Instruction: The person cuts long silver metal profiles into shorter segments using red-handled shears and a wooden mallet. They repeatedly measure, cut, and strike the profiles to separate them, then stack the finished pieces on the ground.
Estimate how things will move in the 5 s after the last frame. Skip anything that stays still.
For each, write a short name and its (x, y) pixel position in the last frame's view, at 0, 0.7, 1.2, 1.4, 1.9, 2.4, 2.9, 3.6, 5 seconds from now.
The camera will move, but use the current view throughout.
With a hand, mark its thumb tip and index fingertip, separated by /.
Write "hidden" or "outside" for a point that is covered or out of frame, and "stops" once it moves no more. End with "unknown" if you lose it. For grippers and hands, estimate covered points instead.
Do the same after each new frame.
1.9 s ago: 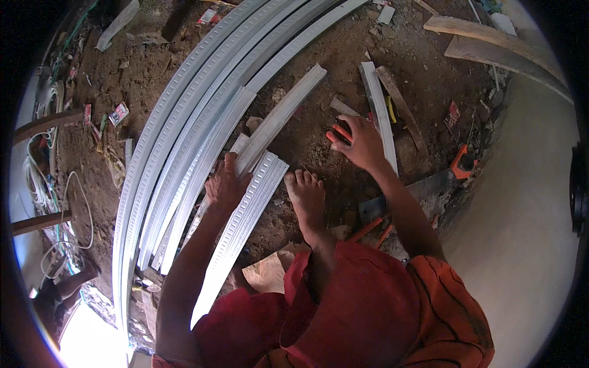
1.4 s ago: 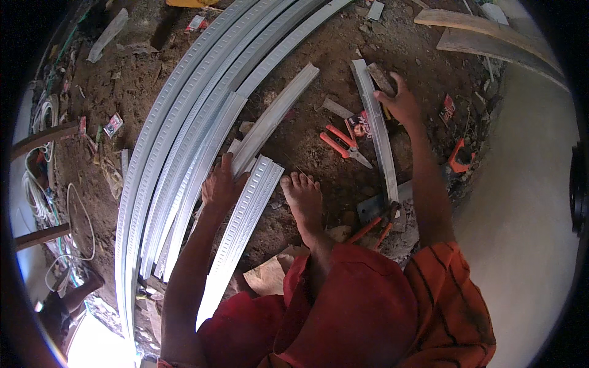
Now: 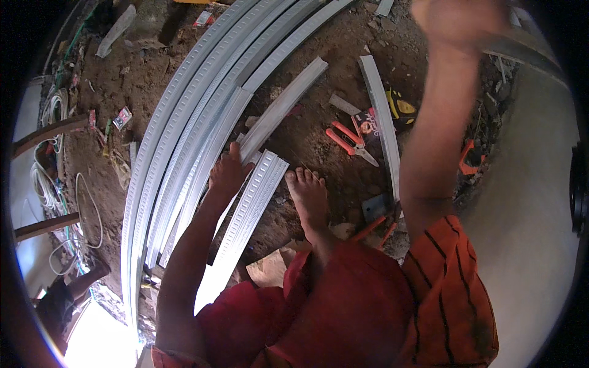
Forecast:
wooden mallet: hidden (337, 24) (363, 22) (365, 22) (325, 19) (321, 5) (338, 0) (374, 3) (382, 19)
left hand: (248, 168)/(231, 155) (251, 165)/(235, 148) (243, 169)/(233, 156) (247, 169)/(234, 158) (252, 163)/(237, 154) (253, 161)/(237, 148) (254, 162)/(238, 150) (257, 168)/(242, 146) (251, 175)/(241, 159)
right hand: outside (336, 25)/(333, 25) (356, 14)/(349, 15) (356, 14)/(351, 13) (328, 18)/(324, 10) outside (323, 5)/outside (359, 7)/(353, 6) outside

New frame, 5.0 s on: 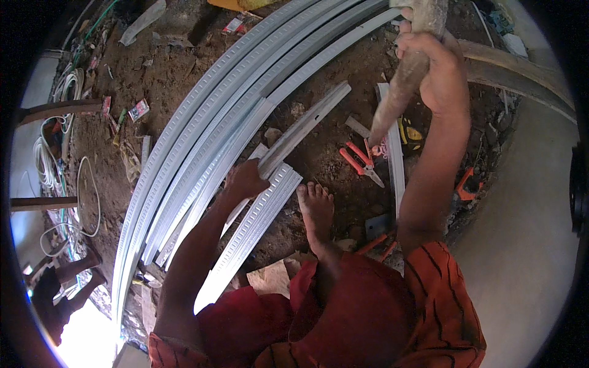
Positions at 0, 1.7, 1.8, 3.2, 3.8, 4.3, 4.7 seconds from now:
wooden mallet: (414, 60) (376, 58) (384, 51) (373, 43) (399, 67) (371, 55) (372, 109)
short silver metal profile: (289, 141) (285, 140) (279, 140) (280, 137) (281, 150) (280, 147) (287, 147)
left hand: (264, 184)/(255, 168) (246, 171)/(245, 161) (246, 171)/(245, 161) (250, 173)/(248, 161) (270, 190)/(258, 182) (268, 190)/(257, 187) (268, 185)/(257, 176)
right hand: (437, 28)/(421, 15) (367, 60)/(368, 52) (370, 59)/(367, 53) (363, 51)/(362, 46) (408, 20)/(384, 21) (400, 21)/(360, 23) (365, 111)/(377, 111)

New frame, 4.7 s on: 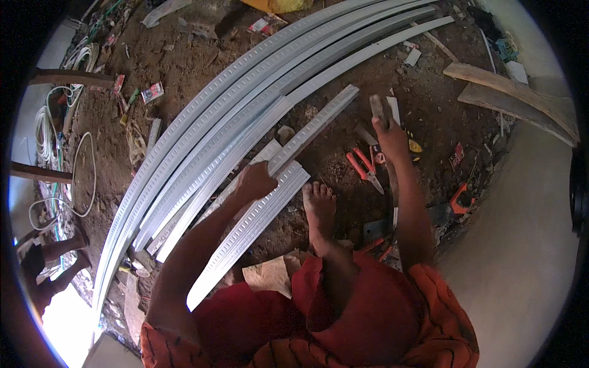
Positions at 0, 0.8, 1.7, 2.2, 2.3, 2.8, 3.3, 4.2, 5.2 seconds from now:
wooden mallet: (380, 118) (323, 161) stops
short silver metal profile: (296, 145) (196, 178) (283, 200) (265, 223) (261, 226) (265, 236) (269, 228) (279, 229) (290, 222)
long silver metal profile: hidden (160, 312) (171, 302) (169, 301) (171, 302) (173, 306) (182, 307) (188, 309) (189, 307)
left hand: (275, 180)/(264, 170) (188, 247)/(177, 230) (200, 271)/(191, 268) (198, 269)/(192, 264) (198, 272)/(193, 267) (205, 282)/(201, 275) (219, 289)/(212, 281) (227, 292)/(220, 282) (227, 287)/(220, 283)
right hand: (374, 119)/(383, 121) (205, 184)/(211, 162) (249, 225)/(246, 204) (233, 237)/(249, 232) (230, 243)/(245, 235) (226, 263)/(236, 245) (226, 269)/(245, 262) (236, 273)/(255, 263) (235, 277)/(247, 261)

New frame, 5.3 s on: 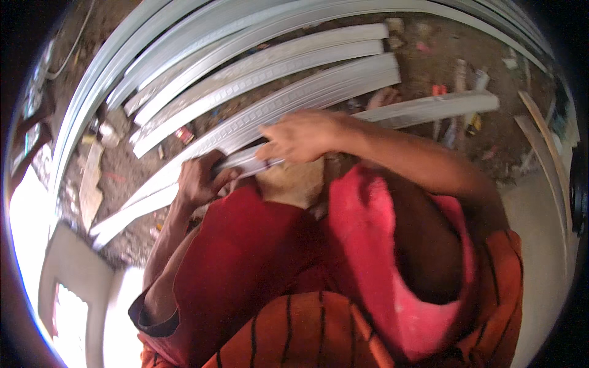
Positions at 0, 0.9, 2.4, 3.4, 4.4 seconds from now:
wooden mallet: (460, 87) (460, 87) (516, 121) (448, 84) (457, 87)
short silver metal profile: (382, 118) (377, 138) (284, 49) (295, 65) (293, 87)
long silver metal profile: (168, 195) (166, 202) (141, 192) (144, 185) (147, 207)
left hand: (236, 174)/(222, 164) (237, 184)/(234, 162) (184, 140)/(173, 132) (191, 138)/(185, 130) (202, 141)/(198, 130)
right hand: (262, 163)/(267, 134) (361, 150)/(352, 137) (519, 129)/(504, 116) (463, 115)/(465, 106) (466, 113)/(461, 108)

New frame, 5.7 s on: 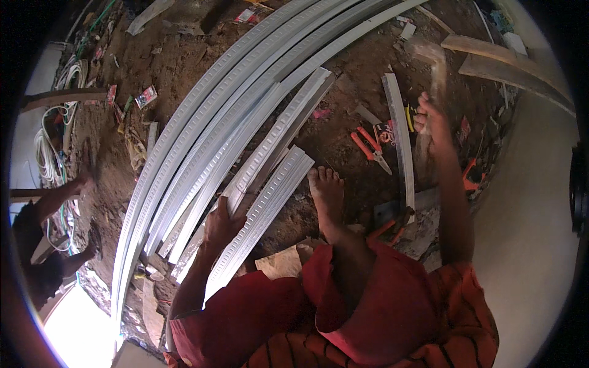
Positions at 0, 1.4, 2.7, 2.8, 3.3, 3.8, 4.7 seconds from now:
wooden mallet: (436, 90) (457, 97) (469, 89) (370, 120) (361, 117) (420, 73) (437, 85)
short silver metal profile: (279, 138) (271, 173) (271, 190) (274, 183) (274, 179) (265, 179) (279, 191)
long silver metal profile: (204, 241) (193, 292) (191, 305) (193, 303) (192, 300) (197, 281) (195, 299)
left hand: (243, 218)/(228, 201) (234, 247)/(223, 233) (235, 251)/(224, 239) (238, 253)/(227, 238) (238, 246)/(228, 230) (232, 251)/(221, 234) (240, 253)/(229, 234)
right hand: (414, 106)/(413, 97) (438, 102)/(436, 105) (443, 94)/(443, 96) (402, 132)/(403, 128) (375, 153)/(374, 142) (418, 105)/(419, 92) (437, 104)/(431, 107)

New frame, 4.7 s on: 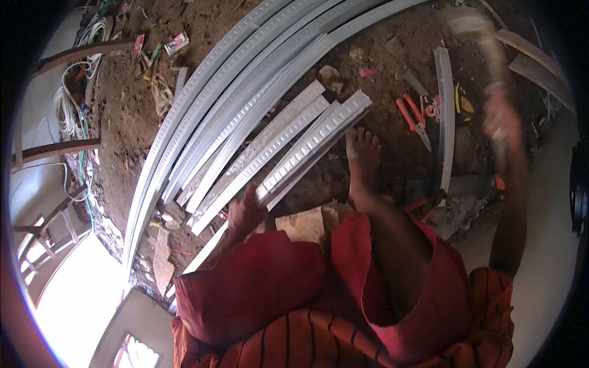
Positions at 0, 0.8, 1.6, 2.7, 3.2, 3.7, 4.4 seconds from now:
wooden mallet: (495, 74) (493, 84) (463, 70) (433, 84) (438, 90) (439, 90) (441, 86)
short silver metal profile: (314, 147) (340, 90) (393, 48) (378, 62) (384, 43) (394, 43) (397, 40)
long silver metal profile: (207, 250) (236, 206) (220, 207) (253, 174) (234, 186) (225, 200) (213, 214)
left hand: (263, 207)/(254, 186) (291, 163)/(281, 142) (352, 87)/(345, 60) (291, 133)/(287, 122) (325, 105)/(317, 86) (336, 101)/(326, 78) (339, 97)/(335, 73)
right hand: (492, 92)/(485, 94) (484, 95)/(479, 97) (424, 96)/(433, 89) (418, 120)/(423, 111) (418, 122)/(428, 113) (423, 123)/(427, 117) (426, 120)/(427, 116)

